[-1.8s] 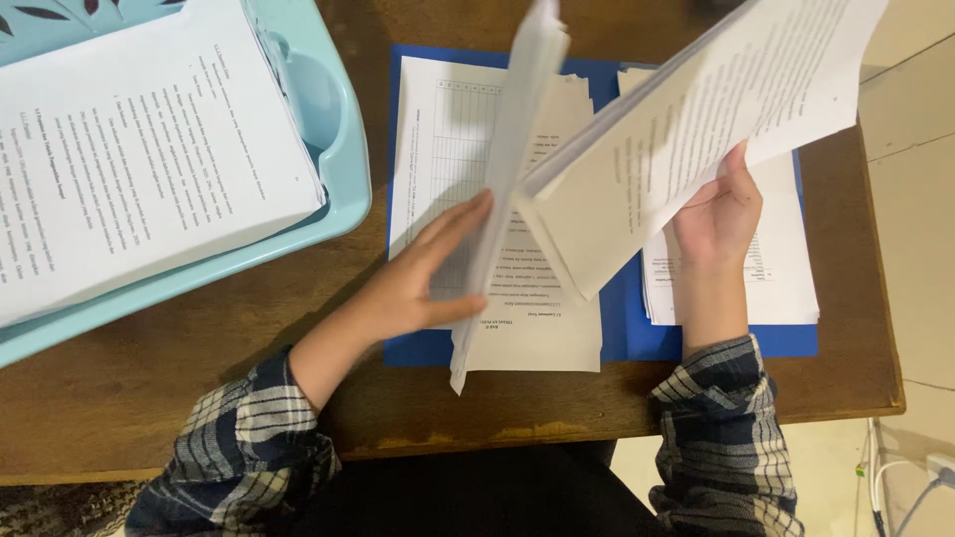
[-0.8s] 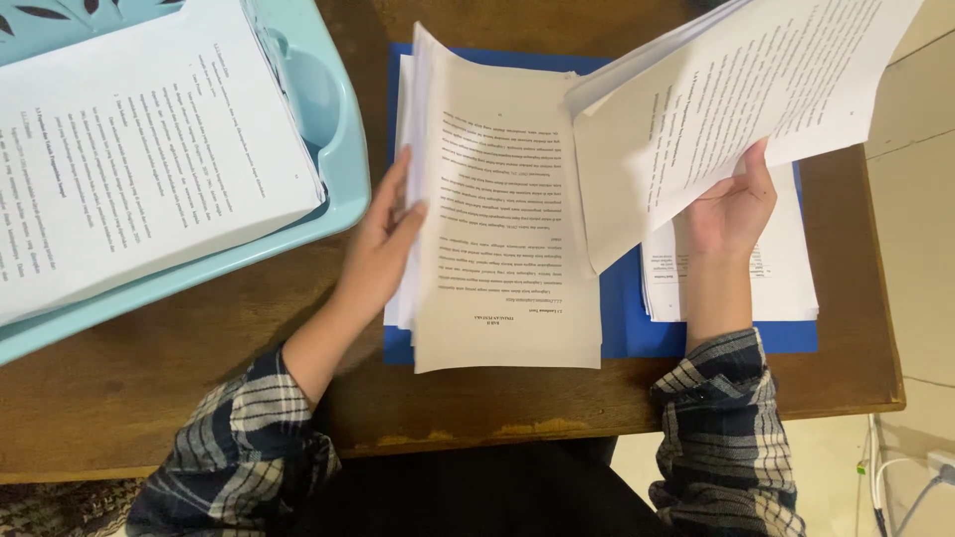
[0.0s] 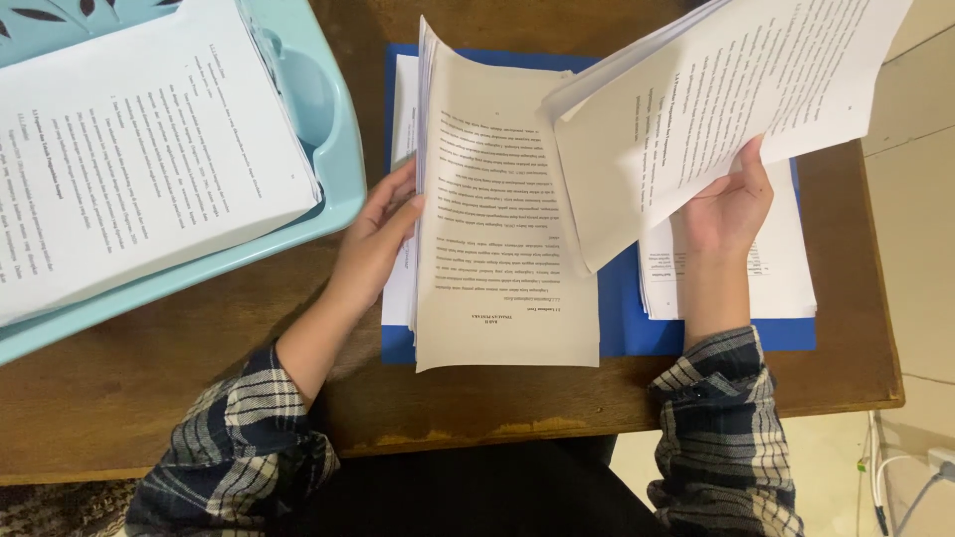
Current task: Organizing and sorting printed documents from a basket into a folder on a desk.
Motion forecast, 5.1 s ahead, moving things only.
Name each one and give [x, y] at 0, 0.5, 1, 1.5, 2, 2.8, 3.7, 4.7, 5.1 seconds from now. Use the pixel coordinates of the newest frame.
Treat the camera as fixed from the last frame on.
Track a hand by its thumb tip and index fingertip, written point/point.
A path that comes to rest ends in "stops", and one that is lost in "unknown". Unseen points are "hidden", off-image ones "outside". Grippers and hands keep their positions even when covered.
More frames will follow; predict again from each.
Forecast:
sheaf of printed text pages: [713, 107] [712, 108] [710, 109] [710, 108] [712, 108] [686, 145] hidden [593, 168] [616, 166]
thick stack of printed pages: [500, 212] [493, 212] [496, 213] [499, 215] [499, 215] [497, 211] [594, 233] [469, 229] [478, 237]
left hand: [418, 196]/[420, 161] [412, 201]/[402, 153] [417, 210]/[420, 164] [438, 221]/[438, 170] [441, 224]/[439, 168] [435, 229]/[412, 165] [504, 323]/[558, 279] [472, 252]/[448, 183] [480, 263]/[475, 201]
right hand: [758, 140]/[734, 107] [756, 139]/[733, 107] [756, 140]/[734, 108] [756, 140]/[733, 109] [758, 140]/[734, 110] [710, 142]/[695, 119] [650, 143]/[639, 120] [655, 153]/[643, 133] [686, 148]/[667, 126]

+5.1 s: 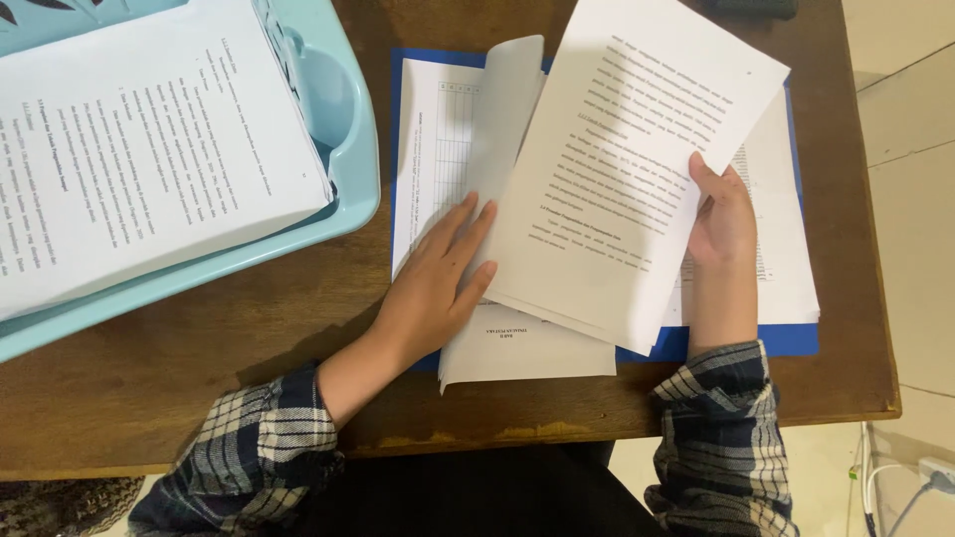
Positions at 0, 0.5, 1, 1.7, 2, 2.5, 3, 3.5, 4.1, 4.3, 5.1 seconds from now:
sheaf of printed text pages: [627, 172] [637, 171] [654, 169] [661, 166] [661, 167] [655, 167] [661, 161] [663, 159] [658, 160] [642, 169] [534, 210]
thick stack of printed pages: [489, 239] [492, 241] [500, 227] [504, 222] [504, 223] [488, 225] [497, 216] [486, 225] [509, 229] [476, 227] [400, 231]
left hand: [491, 265]/[488, 203] [491, 270]/[502, 213] [472, 253]/[483, 198] [447, 240]/[456, 170] [449, 239]/[466, 182] [439, 216]/[438, 164] [432, 222]/[445, 169] [441, 243]/[434, 203] [482, 266]/[494, 207] [437, 207]/[437, 176] [411, 195]/[403, 166]
right hand: [697, 156]/[678, 133] [708, 154]/[689, 132] [726, 151]/[708, 125] [731, 150]/[710, 124] [732, 150]/[711, 123] [729, 155]/[707, 128] [736, 152]/[713, 128] [738, 153]/[716, 132] [729, 154]/[708, 131] [712, 156]/[691, 135] [595, 180]/[583, 163]

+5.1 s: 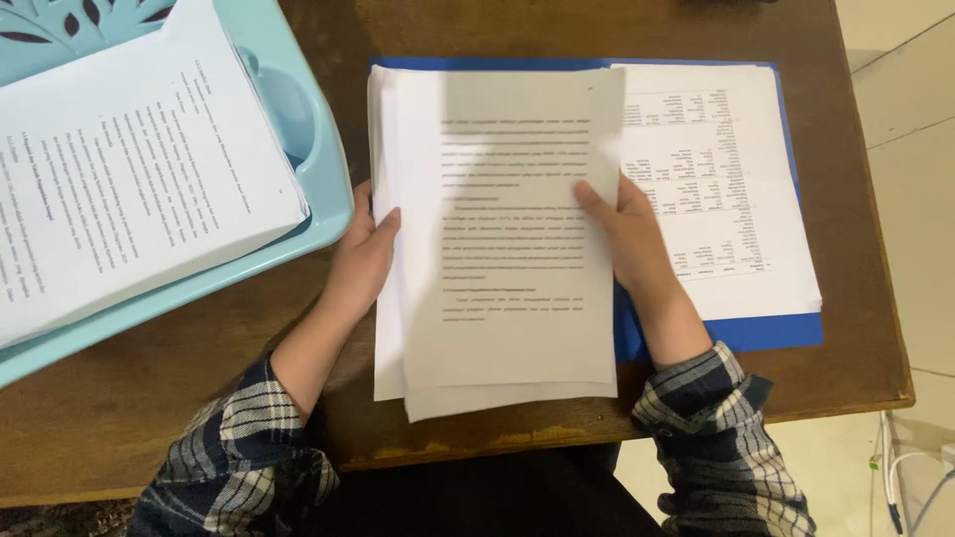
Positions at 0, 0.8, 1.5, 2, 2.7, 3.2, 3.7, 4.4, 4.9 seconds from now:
sheaf of printed text pages: [507, 227] [526, 217] [697, 203] [662, 214] [662, 214] [662, 214] hidden hidden hidden
thick stack of printed pages: [391, 246] [383, 248] [390, 265] [391, 258] [389, 263] [394, 274] [387, 264] stops
questionnaire form sheet: hidden [419, 248] [492, 248] [486, 237] [489, 233] [600, 214] [685, 204] [713, 203] [699, 201]
sheet with a small table: hidden hidden hidden hidden hidden [469, 231] [495, 243] stops
left hand: [399, 210]/[391, 181] [392, 210]/[373, 174] [397, 209]/[374, 178] [394, 203]/[393, 193] [391, 198]/[391, 184] [397, 203]/[398, 200] [400, 206]/[399, 194] [399, 207]/[401, 197] [398, 206]/[392, 197]
right hand: [580, 186]/[568, 168] [597, 189]/[598, 175] [734, 182]/[770, 149] [540, 301]/[585, 263] [564, 277]/[593, 249] [693, 252]/[704, 259] [741, 228]/[770, 203] [789, 214]/[803, 194] [762, 216]/[795, 193]

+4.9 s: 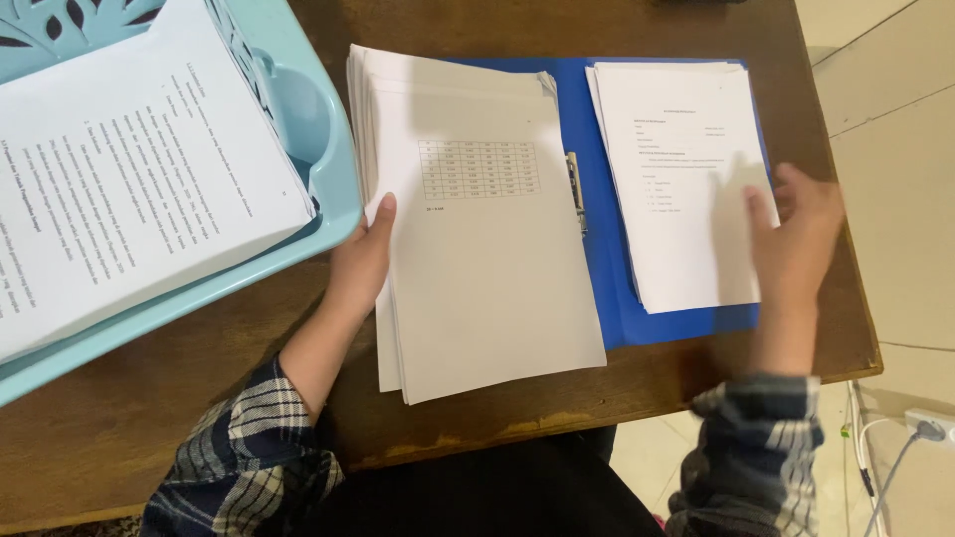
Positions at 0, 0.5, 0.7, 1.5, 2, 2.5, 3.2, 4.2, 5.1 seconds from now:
thick stack of printed pages: [380, 254] [374, 244] [377, 244] [376, 248] [376, 248] [369, 239] [376, 250] [372, 250] [421, 232]
sheet with a small table: [488, 234] [484, 234] [503, 212] [686, 190] [690, 187] [690, 187] hidden hidden hidden
text sheet with blue highlighted line: hidden hidden hidden [484, 231] [484, 231] [484, 195] [699, 171] [690, 180] [690, 180]
sheet with circle diagram: hidden hidden hidden hidden hidden hidden [476, 224] [479, 204] [582, 160]
left hand: [390, 199]/[382, 191] [376, 196]/[378, 188] [376, 198]/[372, 190] [379, 199]/[376, 195] [377, 199]/[370, 186] [369, 193]/[364, 183] [376, 201]/[359, 189] [371, 197]/[363, 183] [384, 201]/[376, 191]
right hand: [743, 199]/[775, 177] [576, 300]/[603, 260] [602, 287]/[611, 274] [775, 237]/[777, 242] [756, 242]/[788, 234] [570, 278]/[589, 257] [764, 229]/[771, 237] [582, 275]/[610, 233] [693, 243]/[681, 231]

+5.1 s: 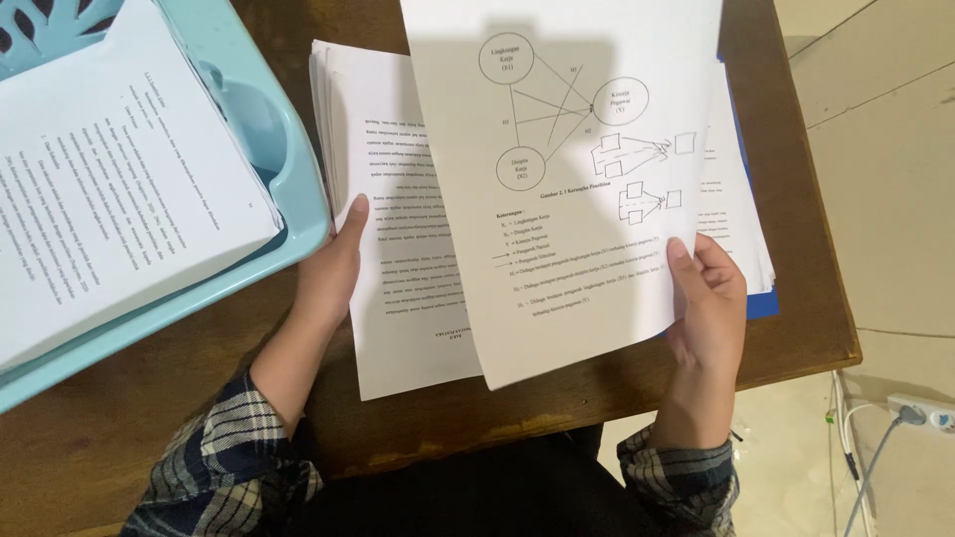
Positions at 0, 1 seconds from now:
thick stack of printed pages: [403, 231] [449, 213]
sheet with circle diagram: [567, 157] [83, 262]
right hand: [679, 242]/[666, 230] [318, 343]/[308, 240]

